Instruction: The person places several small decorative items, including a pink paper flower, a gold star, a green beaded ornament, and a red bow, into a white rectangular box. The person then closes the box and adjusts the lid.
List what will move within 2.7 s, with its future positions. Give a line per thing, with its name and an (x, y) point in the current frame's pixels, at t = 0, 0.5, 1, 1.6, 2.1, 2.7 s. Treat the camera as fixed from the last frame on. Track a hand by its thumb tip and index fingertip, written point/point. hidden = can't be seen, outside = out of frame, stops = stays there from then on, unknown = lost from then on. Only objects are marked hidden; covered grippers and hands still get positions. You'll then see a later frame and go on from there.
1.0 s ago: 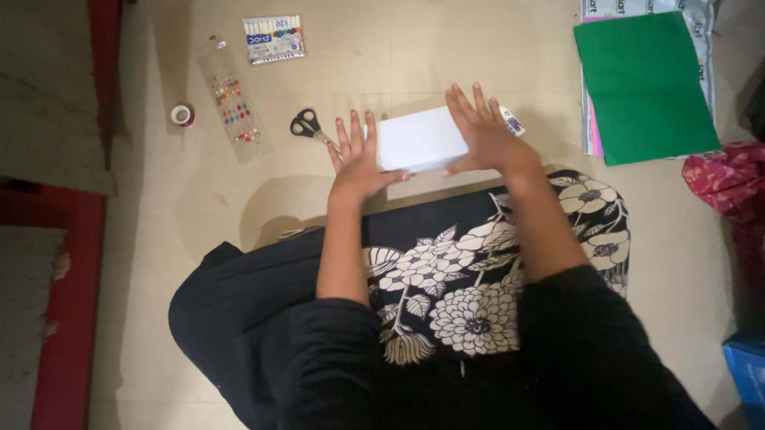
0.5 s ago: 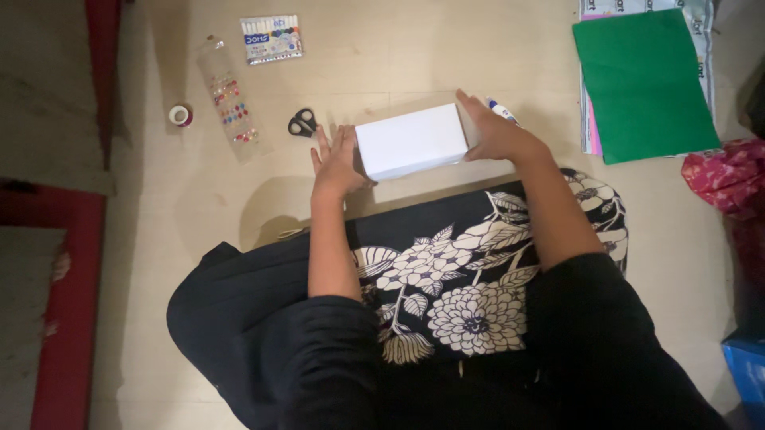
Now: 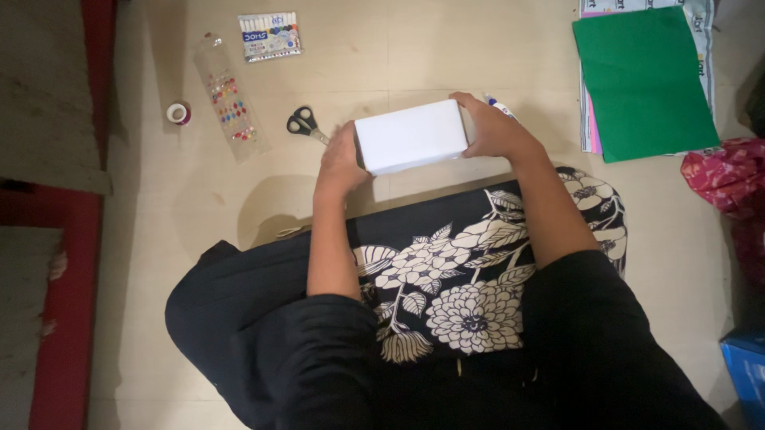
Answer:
left hand: (378, 169)/(358, 125) (379, 169)/(344, 121) (394, 179)/(362, 127) (361, 119)/(355, 118) (353, 140)/(353, 133) (351, 144)/(357, 146)
right hand: (462, 157)/(451, 97) (452, 164)/(446, 97) (461, 152)/(461, 90) (455, 152)/(454, 94) (456, 148)/(452, 95) (450, 124)/(451, 111)

